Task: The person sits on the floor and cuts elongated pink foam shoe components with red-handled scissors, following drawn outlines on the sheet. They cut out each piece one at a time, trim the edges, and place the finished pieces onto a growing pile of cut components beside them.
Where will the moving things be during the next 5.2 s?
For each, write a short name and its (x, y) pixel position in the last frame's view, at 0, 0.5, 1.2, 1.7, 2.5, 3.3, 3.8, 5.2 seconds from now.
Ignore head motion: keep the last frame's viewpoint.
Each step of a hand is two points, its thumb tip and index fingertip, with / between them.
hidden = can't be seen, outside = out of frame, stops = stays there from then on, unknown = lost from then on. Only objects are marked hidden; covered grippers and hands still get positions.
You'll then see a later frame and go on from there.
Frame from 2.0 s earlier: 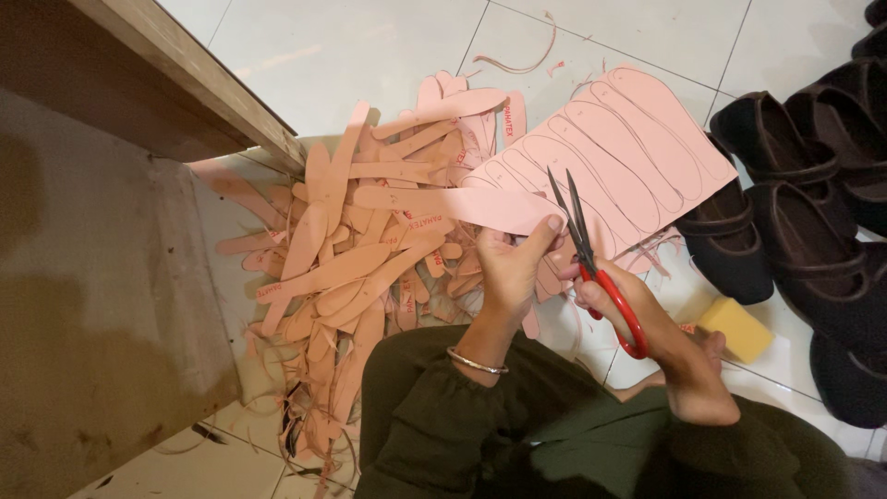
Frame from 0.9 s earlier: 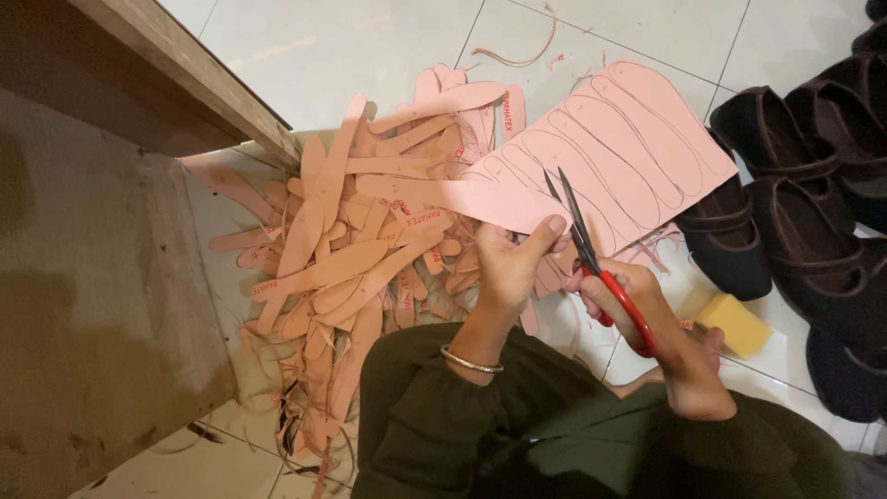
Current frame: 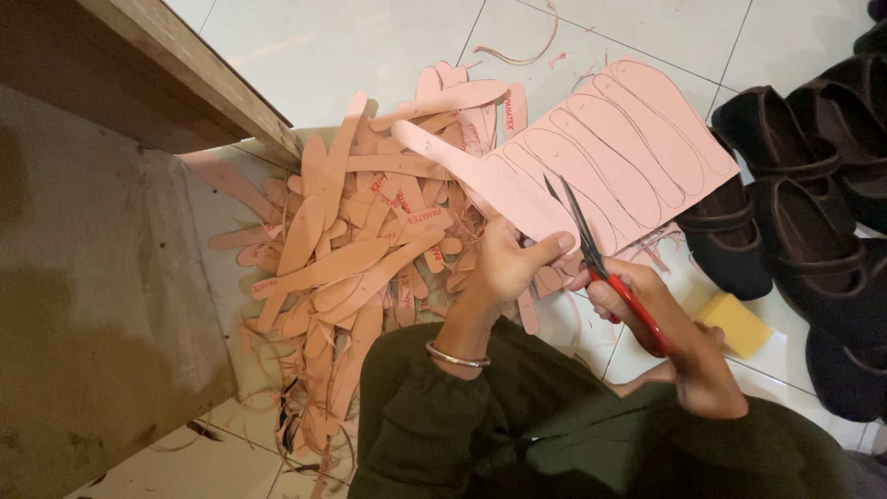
red-handled scissors: (596, 266) (594, 267) (587, 265) (585, 264) (641, 226) (669, 239) (601, 275) (617, 247)
elongated pink foam strip: (485, 182) (485, 177) (497, 172) (498, 170) (535, 201) (548, 253) (550, 255) (562, 242)
left hand: (567, 237)/(565, 236) (562, 237)/(560, 233) (565, 253)/(561, 245) (563, 250)/(559, 241) (568, 227)/(575, 228) (516, 199)/(512, 177) (525, 207)/(526, 172) (520, 202)/(500, 184)
right hand: (590, 288)/(577, 290) (583, 288)/(590, 300) (585, 286)/(570, 291) (578, 286)/(576, 302) (616, 260)/(623, 263) (660, 274)/(641, 269) (602, 310)/(587, 291) (623, 253)/(609, 259)

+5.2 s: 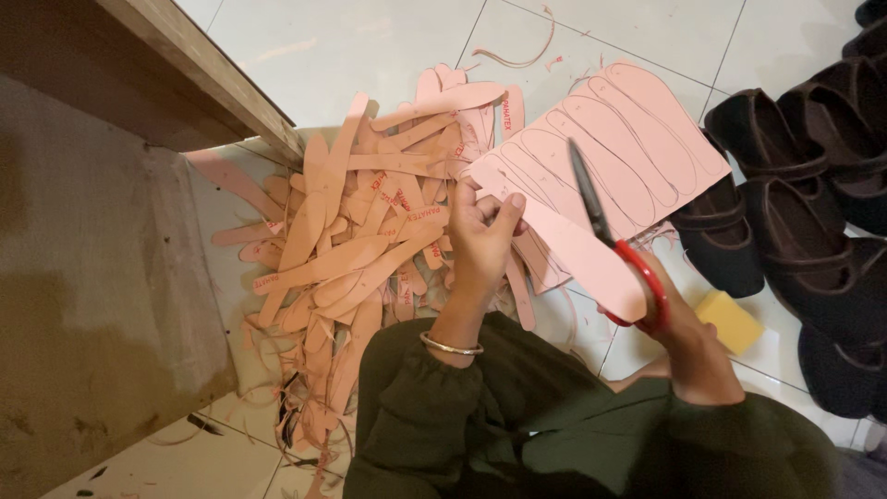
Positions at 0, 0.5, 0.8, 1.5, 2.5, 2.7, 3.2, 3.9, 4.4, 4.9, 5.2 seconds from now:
red-handled scissors: (610, 241) (724, 206) (776, 200) (582, 252) (621, 228) (647, 217) (695, 211) outside (835, 213) (854, 215) (850, 215)
elongated pink foam strip: (557, 237) (607, 220) (636, 193) (462, 219) (350, 222) (330, 222) stops
pink foam sheet with outlines and printed back: (601, 166) (601, 166) (601, 166) (601, 166) (601, 166) (601, 166) (673, 153) (677, 156) (612, 122) (573, 94) (544, 112)
left hand: (515, 196)/(497, 179) (525, 217)/(520, 209) (564, 240)/(571, 205) (535, 207)/(510, 199) (406, 175)/(402, 169) (500, 193)/(479, 184) (588, 209)/(574, 185) (614, 229)/(626, 189) (507, 160)/(511, 143) (545, 220)/(492, 173) (576, 257)/(539, 194)
right hand: (616, 247)/(602, 254) (682, 230)/(662, 237) (750, 210)/(717, 215) (575, 275)/(559, 272) (629, 238)/(596, 261) (659, 225)/(612, 252) (653, 231)/(644, 239) (841, 221)/(834, 216) (812, 210)/(766, 221) (815, 214)/(775, 219) (807, 217)/(770, 222)

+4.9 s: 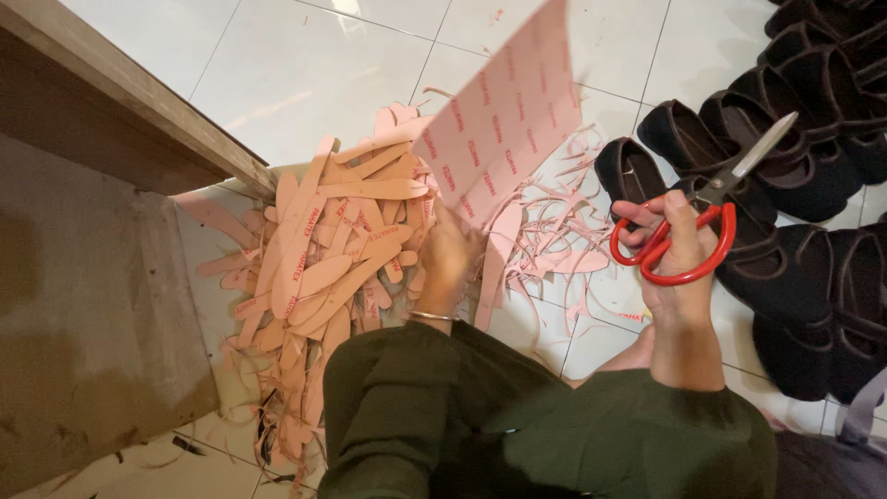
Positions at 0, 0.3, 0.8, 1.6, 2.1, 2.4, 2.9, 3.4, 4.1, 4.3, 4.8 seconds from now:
red-handled scissors: (708, 194) (705, 195) (668, 195) (647, 202) (533, 233) (512, 243) (503, 242) (501, 242) (504, 244) (503, 243) (512, 248)
pink foam sheet with outlines and printed back: (504, 118) (481, 135) (480, 127) stops
elongated pink foam strip: (495, 261) (495, 261) (531, 223) (492, 226) (408, 226) (404, 226) (401, 227) (401, 232) (406, 235) (402, 232) (390, 218)
left hand: (478, 227)/(427, 189) (509, 258)/(468, 204) (527, 245)/(518, 214) (547, 257)/(548, 231) (485, 213)/(490, 189) (480, 210)/(479, 187) (473, 207)/(473, 190) (472, 208)/(470, 187) (477, 209)/(481, 202) (475, 209)/(475, 192) (473, 214)/(471, 201)
right hand: (678, 197)/(653, 205) (670, 200)/(649, 208) (608, 213)/(623, 214) (592, 220)/(595, 220) (529, 254)/(516, 248) (509, 268)/(494, 257) (502, 271)/(487, 262) (502, 272)/(488, 262) (507, 262)/(494, 268) (507, 259)/(494, 272) (517, 261)/(511, 282)

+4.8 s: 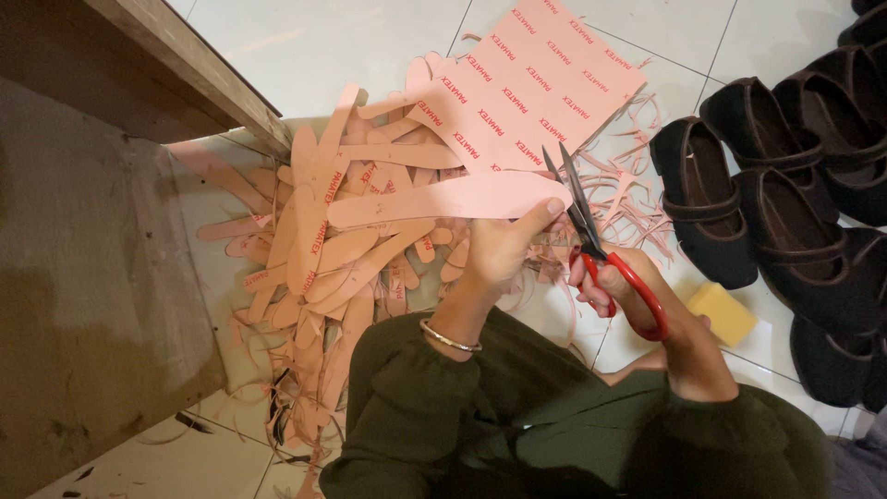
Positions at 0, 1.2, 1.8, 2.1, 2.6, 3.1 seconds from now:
red-handled scissors: (592, 245) (596, 249) (657, 213) (788, 188) (786, 190) (604, 230)
elongated pink foam strip: (450, 200) (449, 177) (551, 202) (625, 205) (554, 190) (474, 195)
left hand: (553, 204)/(550, 187) (548, 207)/(547, 206) (563, 209)/(566, 189) (551, 208)/(556, 209) (586, 234)/(586, 228) (553, 193)/(550, 181)
right hand: (607, 265)/(579, 281) (600, 270)/(606, 298) (630, 242)/(635, 241) (732, 207)/(732, 216) (776, 202)/(730, 199) (593, 263)/(581, 251)

